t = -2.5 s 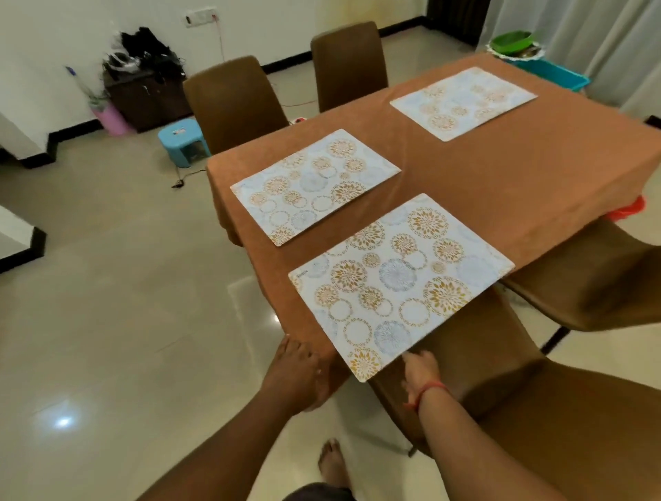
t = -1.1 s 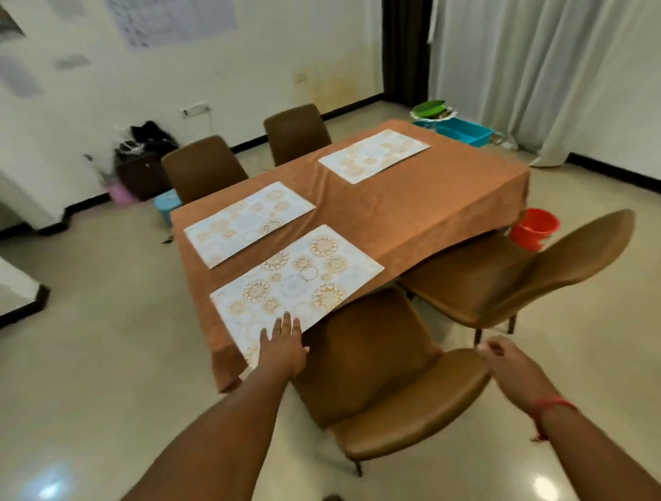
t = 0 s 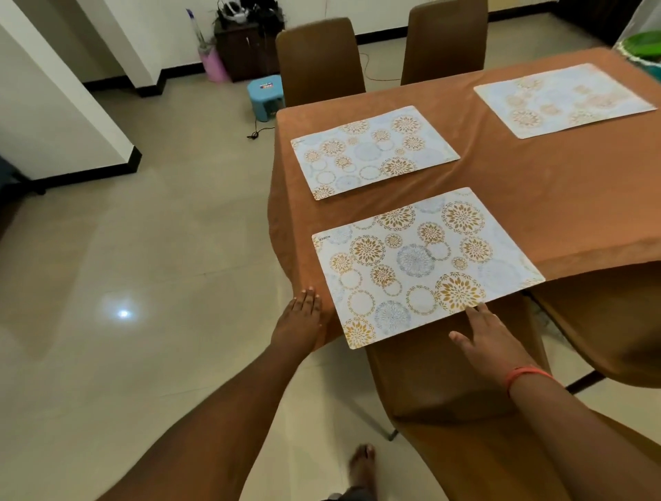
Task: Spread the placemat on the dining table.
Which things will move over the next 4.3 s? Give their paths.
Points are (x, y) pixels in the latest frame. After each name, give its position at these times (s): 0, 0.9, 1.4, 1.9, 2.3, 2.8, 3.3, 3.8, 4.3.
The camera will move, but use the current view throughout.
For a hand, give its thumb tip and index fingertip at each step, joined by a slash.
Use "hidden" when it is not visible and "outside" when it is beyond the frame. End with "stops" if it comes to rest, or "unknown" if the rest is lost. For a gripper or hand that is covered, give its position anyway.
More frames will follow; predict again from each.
left hand: (320, 318)/(313, 292) (515, 279)/(473, 265) outside outside outside outside outside outside outside
right hand: (451, 330)/(466, 303) outside outside outside outside outside outside outside outside

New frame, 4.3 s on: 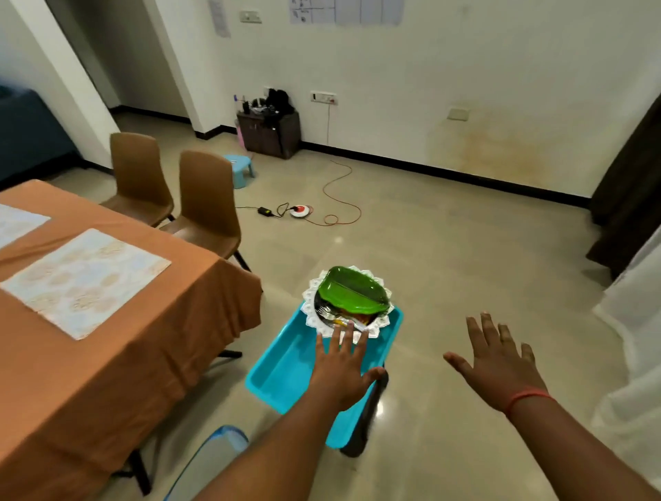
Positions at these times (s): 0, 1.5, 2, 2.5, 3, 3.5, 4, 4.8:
white floral placemat: (86, 280) (86, 280) (86, 280) (86, 280) (100, 275) (102, 283) (105, 277) (42, 312)
left hand: (381, 364)/(364, 327) (339, 164)/(318, 169) (269, 186)/(246, 200) (181, 239)/(170, 257) (133, 271)/(141, 279) (121, 279)/(125, 281) (126, 284)/(130, 283) (70, 318)/(63, 323)
right hand: (448, 350)/(472, 316) (356, 147)/(348, 143) (272, 167)/(253, 165) (185, 218)/(160, 218) (96, 240)/(75, 236) (86, 243)/(73, 237) (87, 234)/(89, 231) (33, 239)/(24, 244)

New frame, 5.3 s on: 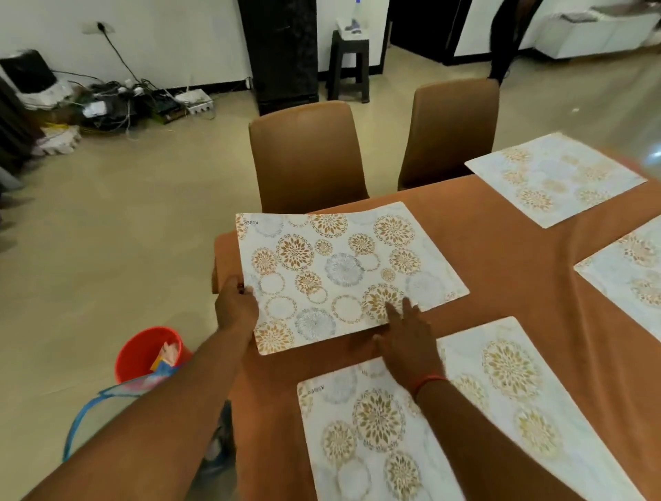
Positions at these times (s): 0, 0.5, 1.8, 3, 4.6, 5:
white floral placemat: (345, 273) (340, 268) (360, 278) (355, 287) stops
white floral placemat: (454, 429) (454, 429) (441, 452) (432, 463) (455, 473) (455, 473)
left hand: (245, 287)/(245, 281) (250, 281)/(246, 281) (330, 355)/(325, 318) (314, 362)/(312, 326) unknown
right hand: (375, 331)/(387, 301) (361, 317)/(373, 287) (424, 387)/(447, 352) (408, 392)/(435, 358) unknown

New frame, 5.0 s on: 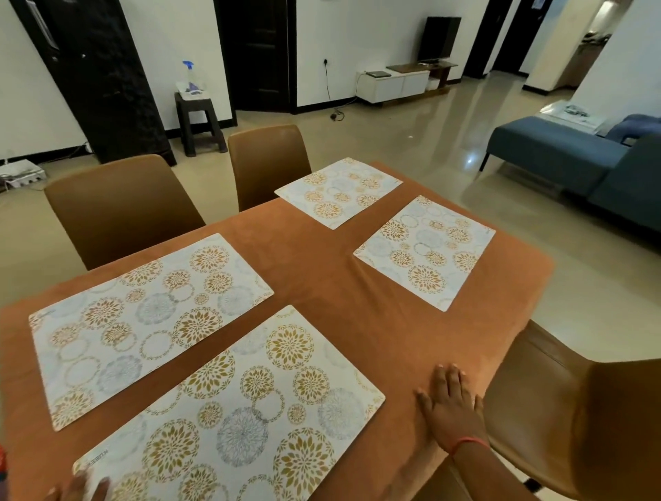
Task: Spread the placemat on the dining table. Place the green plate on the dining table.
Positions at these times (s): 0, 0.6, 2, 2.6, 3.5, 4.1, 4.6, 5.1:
white floral placemat: (240, 434) (240, 434) (240, 434) (240, 434) (240, 434) (254, 437) (255, 432) (237, 446)
green leaf-shaped plate: hidden hidden hidden outside outside (177, 462) (176, 450) (198, 461)
right hand: (423, 382)/(441, 362) (381, 392)/(384, 363) outside outside outside (258, 435)/(276, 394) (270, 455)/(292, 398) (220, 440)/(227, 437)

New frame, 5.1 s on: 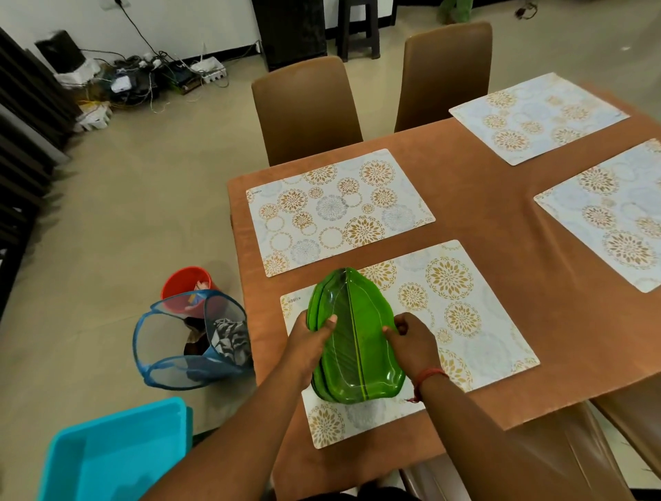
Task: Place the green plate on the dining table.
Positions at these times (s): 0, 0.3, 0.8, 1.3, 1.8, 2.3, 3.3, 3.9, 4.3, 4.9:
green leaf-shaped plate: (357, 335) (387, 319) (391, 330) (386, 335) (375, 330) stops
green leaf-shaped plate: hidden (323, 334) (288, 334) (297, 344) (403, 441) outside outside outside outside outside
left hand: (334, 315)/(328, 309) (301, 312)/(304, 312) (254, 320)/(258, 322) (262, 326)/(267, 326) (374, 394)/(380, 384) outside outside outside outside outside
right hand: (385, 327)/(390, 327) (415, 325)/(418, 331) (396, 357)/(405, 355) (405, 356)/(406, 370) (444, 441)/(451, 437) outside unknown

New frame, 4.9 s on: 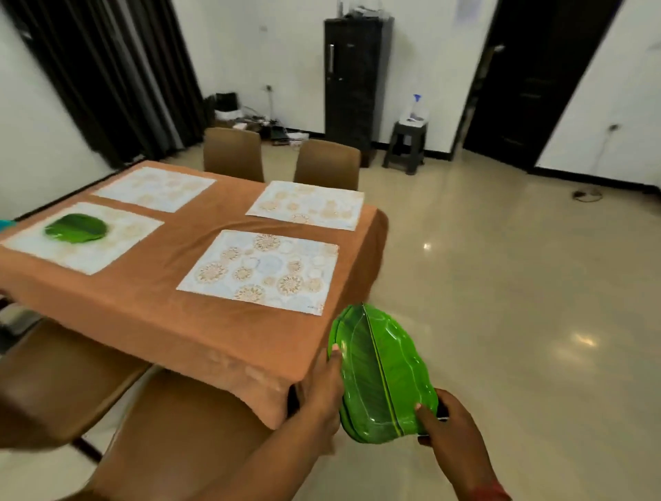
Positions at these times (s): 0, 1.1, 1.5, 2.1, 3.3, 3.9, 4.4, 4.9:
white floral placemat: (263, 269) (275, 274) (264, 290) (250, 295) (241, 281) stops
green leaf-shaped plate: (381, 374) (238, 272) (245, 292) (250, 299) (240, 285) (249, 279) (244, 287) hidden
green leaf-shaped plates: hidden hidden hidden hidden (257, 311) (226, 332) (219, 326) (254, 272)
left hand: (338, 346)/(348, 345) (208, 280)/(215, 268) (219, 302)/(222, 300) (226, 308)/(223, 315) (212, 292)/(212, 299) (194, 346)/(204, 347) (184, 339)/(196, 338) (224, 273)/(228, 277)
right hand: (419, 409)/(417, 397) (294, 255)/(300, 242) (293, 252)/(298, 254) (285, 257)/(290, 257) (249, 270)/(252, 273) (263, 267)/(264, 270) (260, 270)/(262, 272) (320, 219)/(318, 212)

